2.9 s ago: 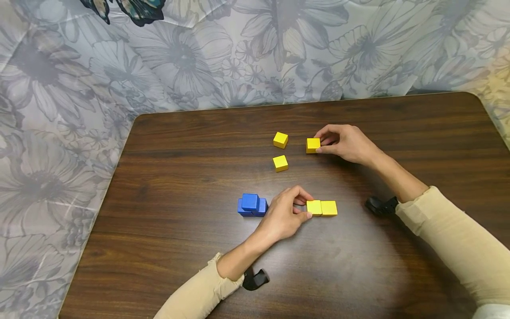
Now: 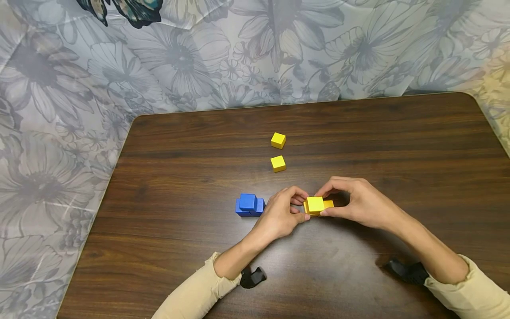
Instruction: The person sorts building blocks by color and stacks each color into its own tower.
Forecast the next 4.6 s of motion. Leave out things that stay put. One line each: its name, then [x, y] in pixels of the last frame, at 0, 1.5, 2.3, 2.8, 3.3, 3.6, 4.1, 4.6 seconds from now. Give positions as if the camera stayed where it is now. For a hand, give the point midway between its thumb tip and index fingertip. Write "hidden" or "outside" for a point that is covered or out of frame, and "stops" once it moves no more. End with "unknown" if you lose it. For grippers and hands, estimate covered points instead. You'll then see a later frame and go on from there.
right hand: [327, 207] [328, 196] [320, 181] [312, 168] [305, 159] [299, 157] [293, 158] [288, 163]

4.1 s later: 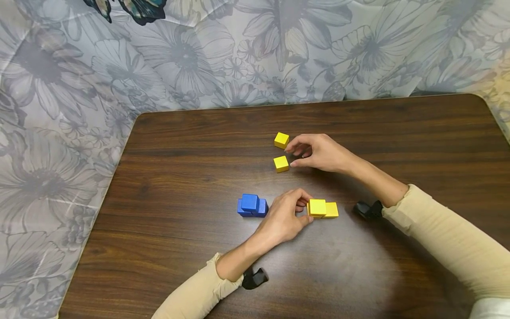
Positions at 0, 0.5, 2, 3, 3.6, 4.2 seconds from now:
yellow cube block: [281, 164] [281, 164] [298, 161] [319, 170] [332, 186] [335, 196]
right hand: [296, 159] [292, 164] [310, 161] [333, 172] [345, 189] [348, 201]

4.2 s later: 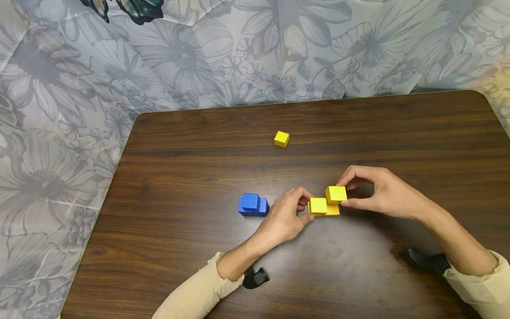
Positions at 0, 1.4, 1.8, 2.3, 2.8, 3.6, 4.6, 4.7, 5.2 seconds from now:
yellow cube block: [335, 195] [335, 206] stops
right hand: [349, 199] [345, 209] [344, 209] [343, 202] [338, 181] [321, 150] [296, 137] [295, 137] [290, 139]

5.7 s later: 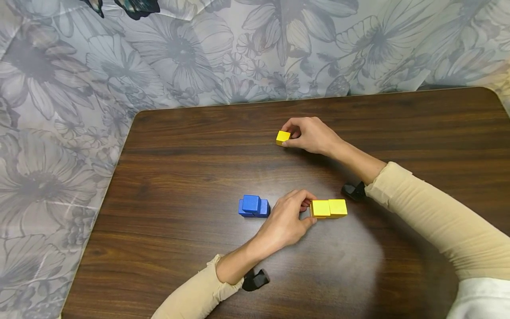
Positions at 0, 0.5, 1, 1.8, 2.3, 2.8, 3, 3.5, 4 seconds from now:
yellow cube block: [283, 138] [286, 140] [291, 144] [303, 149] [314, 162] [326, 168] [329, 176] [333, 190] [334, 201]
right hand: [291, 139] [293, 140] [299, 142] [312, 148] [324, 161] [337, 169] [340, 178] [344, 192] [344, 202]

